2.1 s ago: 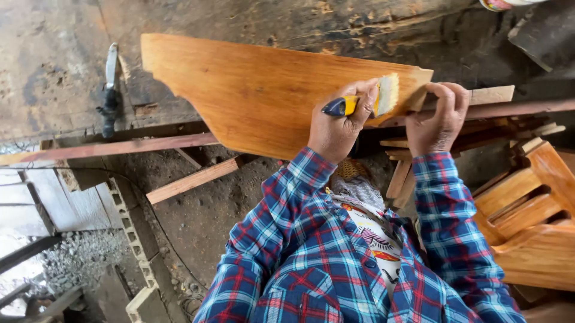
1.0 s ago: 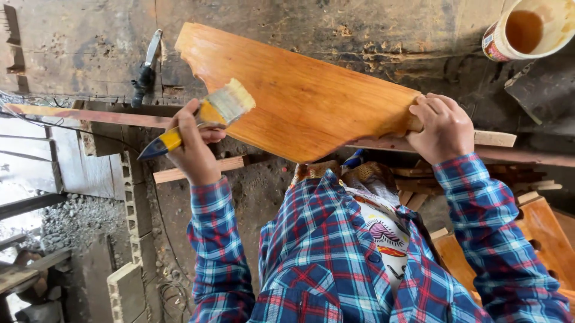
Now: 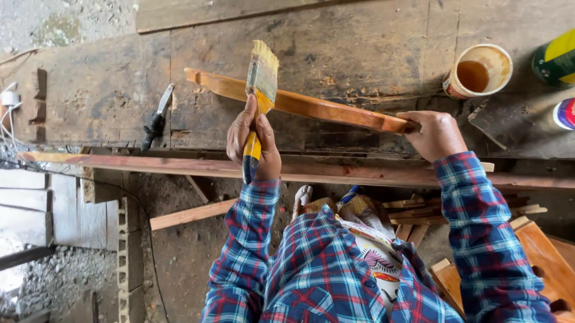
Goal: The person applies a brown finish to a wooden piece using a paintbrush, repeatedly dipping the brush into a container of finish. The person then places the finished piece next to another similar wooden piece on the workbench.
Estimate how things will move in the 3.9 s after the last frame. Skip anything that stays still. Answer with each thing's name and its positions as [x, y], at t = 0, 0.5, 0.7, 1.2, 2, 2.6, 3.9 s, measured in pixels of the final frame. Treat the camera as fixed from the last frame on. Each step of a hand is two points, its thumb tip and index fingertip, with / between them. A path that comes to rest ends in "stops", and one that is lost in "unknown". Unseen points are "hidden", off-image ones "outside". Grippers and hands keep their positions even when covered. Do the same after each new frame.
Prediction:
yellow-handled paintbrush: [258, 108] [263, 74] [312, 71] [337, 4] [416, 58] [434, 84] [265, 33]
curved varnished wooden board: [298, 103] [301, 90] [304, 95] [296, 94] [296, 96] [289, 92] [306, 91]
left hand: [258, 118]/[251, 100] [257, 75]/[258, 55] [321, 56]/[319, 56] outside/[324, 21] [443, 49]/[417, 75] [458, 73]/[437, 84] [284, 15]/[271, 32]

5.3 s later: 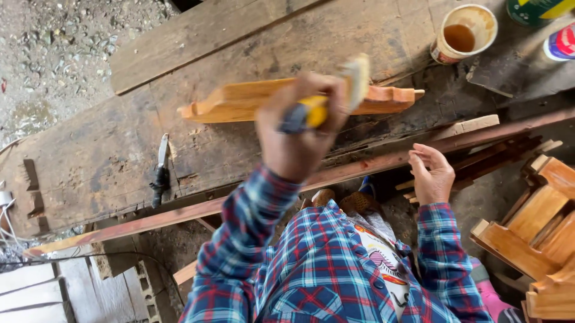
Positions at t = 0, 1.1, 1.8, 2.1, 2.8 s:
yellow-handled paintbrush: [325, 100] [252, 109] [232, 91] [144, 89] [157, 113]
left hand: [341, 86]/[338, 90] [244, 93]/[247, 105] [228, 81]/[236, 84] [128, 70]/[130, 78] [149, 103]/[151, 109]
right hand: [413, 154]/[414, 147] [425, 140]/[424, 129] [392, 164]/[394, 156] [396, 181]/[399, 173] [380, 173]/[384, 166]

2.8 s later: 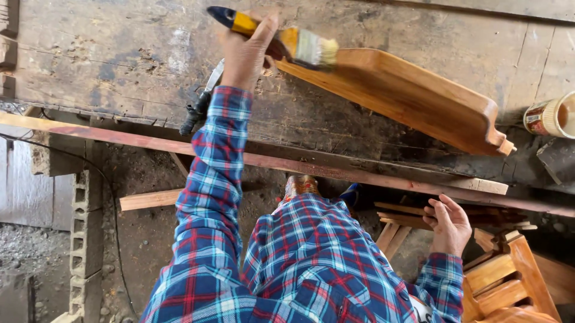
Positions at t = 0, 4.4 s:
yellow-handled paintbrush: [274, 38] [350, 32]
left hand: [274, 20]/[269, 29] [366, 15]/[333, 32]
right hand: [438, 202]/[441, 197] [417, 213]/[418, 207]

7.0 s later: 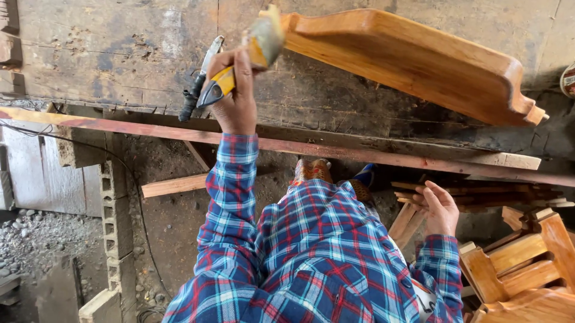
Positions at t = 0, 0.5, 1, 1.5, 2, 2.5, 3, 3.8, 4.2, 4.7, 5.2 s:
yellow-handled paintbrush: [244, 63] [249, 59] [239, 15] outside outside [527, 94] outside outside outside outside outside
left hand: [241, 55]/[247, 59] [249, 49]/[253, 56] [251, 1]/[247, 9] outside outside [566, 84]/[536, 89] outside outside outside outside outside
right hand: [427, 189]/[427, 184] [424, 190]/[424, 184] [422, 190]/[423, 185] [424, 190]/[424, 185] [424, 190]/[424, 185] [434, 191]/[433, 185] [467, 192]/[464, 186] [511, 182]/[505, 176] [524, 180]/[518, 173] [523, 184]/[524, 175] [510, 172]/[510, 163]

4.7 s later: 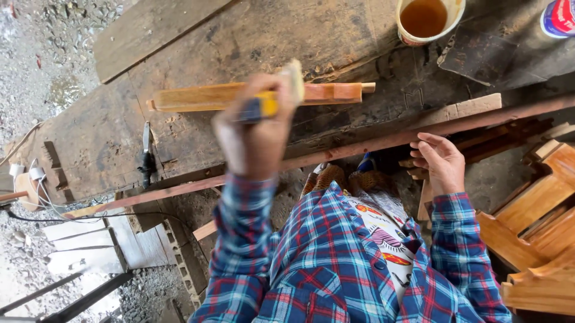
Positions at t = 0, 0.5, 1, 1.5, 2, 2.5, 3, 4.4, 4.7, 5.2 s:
yellow-handled paintbrush: [273, 97] [239, 111] [97, 139] [115, 129] [113, 124] [79, 127] [81, 124] [307, 119] [243, 146] [307, 120]
left hand: [284, 82]/[283, 87] [246, 96]/[245, 103] [83, 128]/[98, 130] [92, 127]/[104, 128] [94, 117]/[110, 121] [73, 117]/[83, 125] [65, 119]/[80, 118] [313, 122]/[310, 117] [244, 137]/[244, 136] [311, 109]/[310, 112]
right hand: [421, 142]/[421, 134] [395, 138]/[395, 129] [374, 156]/[375, 148] [350, 178]/[353, 169] [336, 184]/[339, 176] [325, 189]/[328, 181] [327, 193]/[330, 185] [391, 184]/[394, 175] [390, 161]/[387, 154] [395, 167]/[394, 157]

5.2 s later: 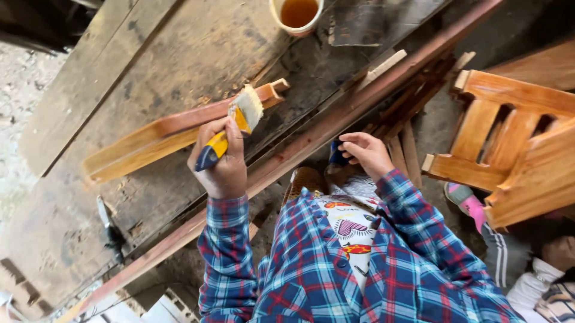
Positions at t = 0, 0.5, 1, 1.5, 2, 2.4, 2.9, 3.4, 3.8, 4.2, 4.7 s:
yellow-handled paintbrush: [229, 130] [260, 116] [181, 141] [121, 143] [73, 179] outside [23, 206] [39, 200] outside [57, 203] [147, 179]
curved varnished wooden board: [180, 133] [180, 133] [180, 133] [180, 133] [180, 133] [180, 133] [183, 125] [199, 114] [201, 110] [209, 108] [196, 121]
left hand: [228, 119]/[229, 122] [261, 106]/[261, 112] [182, 124]/[187, 129] [120, 124]/[129, 135] [51, 169]/[64, 173] outside outside/[14, 203] [8, 204]/[29, 199] outside [39, 205]/[50, 198] [137, 167]/[138, 168]
right hand: [345, 145]/[341, 137] [339, 141]/[335, 133] [343, 133]/[340, 126] [334, 140]/[331, 133] [315, 149]/[313, 142] [300, 156]/[298, 151] [279, 99]/[272, 89] [283, 66]/[289, 66] [289, 63]/[296, 64] [290, 65]/[296, 66] [288, 71]/[294, 69]

